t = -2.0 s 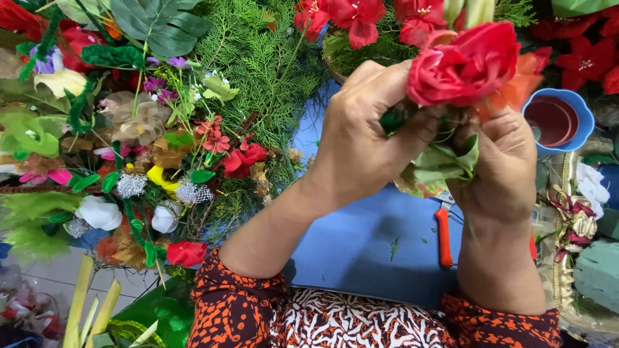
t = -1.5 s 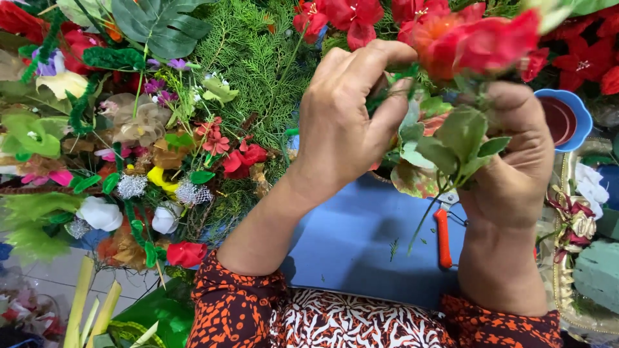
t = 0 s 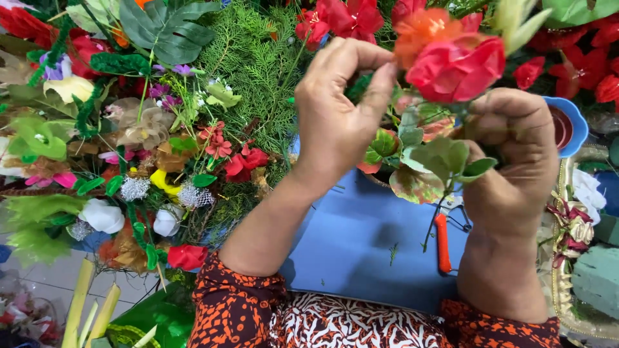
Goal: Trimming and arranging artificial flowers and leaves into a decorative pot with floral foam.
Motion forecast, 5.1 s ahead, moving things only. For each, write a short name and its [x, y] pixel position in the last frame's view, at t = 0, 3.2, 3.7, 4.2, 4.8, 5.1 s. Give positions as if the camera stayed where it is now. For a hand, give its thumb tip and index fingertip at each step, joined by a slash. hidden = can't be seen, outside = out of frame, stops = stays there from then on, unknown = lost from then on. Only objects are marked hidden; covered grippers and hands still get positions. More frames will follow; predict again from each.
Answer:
red rose stem bunched with a pink-yellow blossom: [457, 68] hidden hidden [607, 98] outside [607, 115]
orange flower with green pipe-cleaner stem: [424, 41] [450, 152] [436, 130] [205, 20] [198, 8] [198, 8]
green rose leaf sprig: [449, 162] hidden [559, 166] [575, 123] [505, 119] [490, 121]
left hand: [388, 66]/[387, 71] [425, 167]/[464, 125] [414, 145]/[448, 137] outside [434, 135]/[453, 115] [440, 145]/[447, 135]

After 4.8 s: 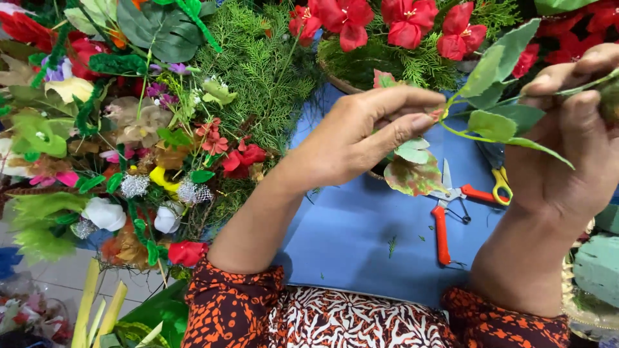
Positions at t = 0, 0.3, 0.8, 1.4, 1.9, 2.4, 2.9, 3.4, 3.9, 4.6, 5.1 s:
red rose stem bunched with a pink-yellow blossom: [607, 92] [595, 97] [589, 85] [531, 92] [609, 81] [617, 95] [618, 79] [615, 67] [601, 53] [545, 48] [568, 65]
green rose leaf sprig: [493, 104] [480, 108] [469, 103] [477, 114] [474, 112] [450, 92] [463, 102] [465, 106] [453, 105] [440, 108] [426, 88]
left hand: [422, 122]/[442, 103] [431, 133]/[437, 124] [436, 125]/[428, 127] [440, 130]/[437, 135] [439, 126]/[439, 129] [423, 108]/[414, 116] [428, 117]/[432, 114] [425, 123]/[431, 118] [418, 116]/[419, 116] [405, 117]/[406, 118] [399, 96]/[398, 102]
right hand: [581, 94]/[580, 72] [556, 95]/[559, 62] [522, 88]/[505, 90] [603, 75]/[580, 76] [540, 87]/[528, 82] [525, 77]/[503, 75] [548, 79]/[522, 82] [542, 86]/[522, 92] [527, 84]/[506, 92] [497, 82]/[479, 96] [500, 87]/[485, 81]

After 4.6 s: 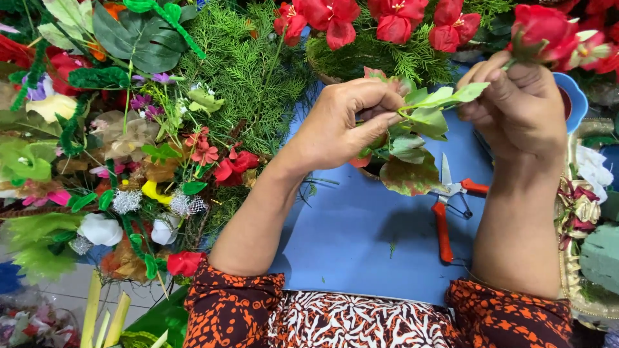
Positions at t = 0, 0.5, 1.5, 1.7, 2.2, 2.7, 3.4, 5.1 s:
red rose stem bunched with a pink-yellow blossom: [542, 37] [567, 55] [574, 63] [575, 70] [500, 80] [493, 72] [567, 73] hidden
green rose leaf sprig: [432, 106] [417, 85] [423, 94] [424, 91] [431, 94] [435, 82] [444, 73] [479, 155]
left hand: [396, 118]/[398, 119] [389, 97]/[388, 102] [393, 105]/[386, 112] [393, 104]/[398, 107] [395, 109]/[390, 119] [409, 114]/[401, 104] [407, 101]/[394, 111] [441, 179]/[420, 188]
right hand: [492, 76]/[474, 91] [495, 81]/[479, 75] [535, 62]/[516, 60] [529, 73]/[509, 68] [564, 61]/[531, 68] [536, 57]/[514, 59] [528, 73]/[506, 70] unknown

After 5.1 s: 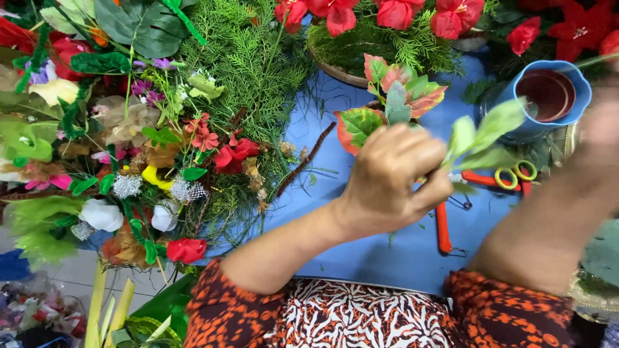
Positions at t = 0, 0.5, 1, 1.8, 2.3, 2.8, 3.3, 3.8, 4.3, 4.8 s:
red rose stem bunched with a pink-yellow blossom: hidden hidden hidden [380, 124] [318, 128] [251, 57] [242, 47] [250, 54] [248, 61] [248, 61]
green rose leaf sprig: [479, 140] [386, 106] [346, 97] [370, 241] [321, 183] [257, 102] [283, 70] [283, 72] [414, 99] [447, 97]
left hand: [439, 166]/[418, 174] [363, 111]/[369, 117] [328, 100]/[337, 98] [384, 208]/[395, 199] [341, 154]/[347, 156] [272, 88]/[287, 91] [268, 66]/[276, 73] [254, 62]/[253, 66] [385, 105]/[392, 126] [416, 121]/[408, 144]

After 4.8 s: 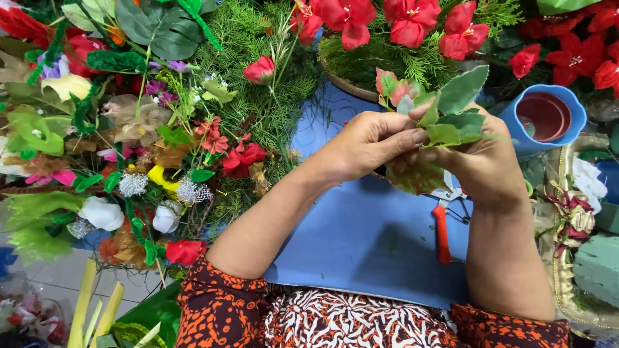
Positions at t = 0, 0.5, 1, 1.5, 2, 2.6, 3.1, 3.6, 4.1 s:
green rose leaf sprig: [453, 114] [469, 120] [455, 141] [448, 140] [445, 142] [478, 122] [457, 129] [453, 131] [452, 132]
left hand: [423, 135]/[414, 157] [416, 149]/[402, 154] [404, 159]/[391, 162] [399, 153]/[387, 157] [400, 154]/[392, 155] [364, 148]/[365, 105] [375, 168]/[378, 123] [380, 168]/[379, 130] [381, 164]/[378, 128]
right hand: [423, 155]/[420, 116] [426, 152]/[435, 126] [418, 166]/[415, 144] [407, 151]/[411, 146] [409, 145]/[416, 147] [446, 130]/[453, 128] [423, 136]/[434, 130] [423, 137]/[432, 132] [420, 139]/[429, 136]

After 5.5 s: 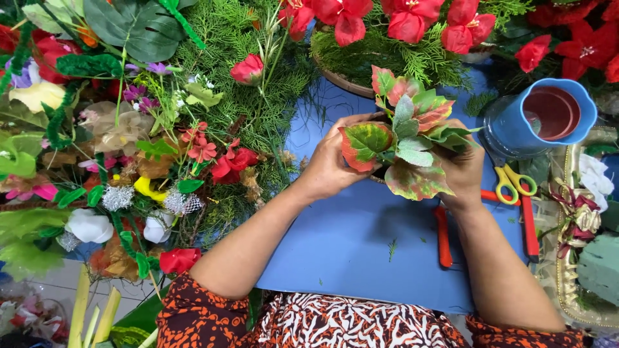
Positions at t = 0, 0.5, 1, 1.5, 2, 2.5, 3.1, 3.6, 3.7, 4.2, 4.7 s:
green rose leaf sprig: [453, 137] [452, 141] [445, 138] [443, 127] [445, 145] [447, 145] [449, 147] [447, 153] [446, 151] [445, 141] [445, 136]
left hand: [383, 168]/[378, 126] [382, 168]/[379, 126] [382, 168]/[376, 128] [382, 167]/[376, 127] [379, 165]/[374, 129] [387, 173]/[376, 131] [388, 175]/[390, 166] [399, 186]/[403, 174] [407, 190]/[410, 176] [415, 187]/[411, 175] [409, 183]/[409, 176]
right hand: [415, 139]/[426, 134] [436, 151]/[462, 122] [432, 155]/[441, 143] [436, 153]/[439, 127] [438, 165]/[436, 161] [444, 168]/[436, 155] [441, 164]/[434, 159] [425, 174]/[432, 160] [425, 177]/[432, 160] [451, 164]/[439, 136] [452, 154]/[446, 123]

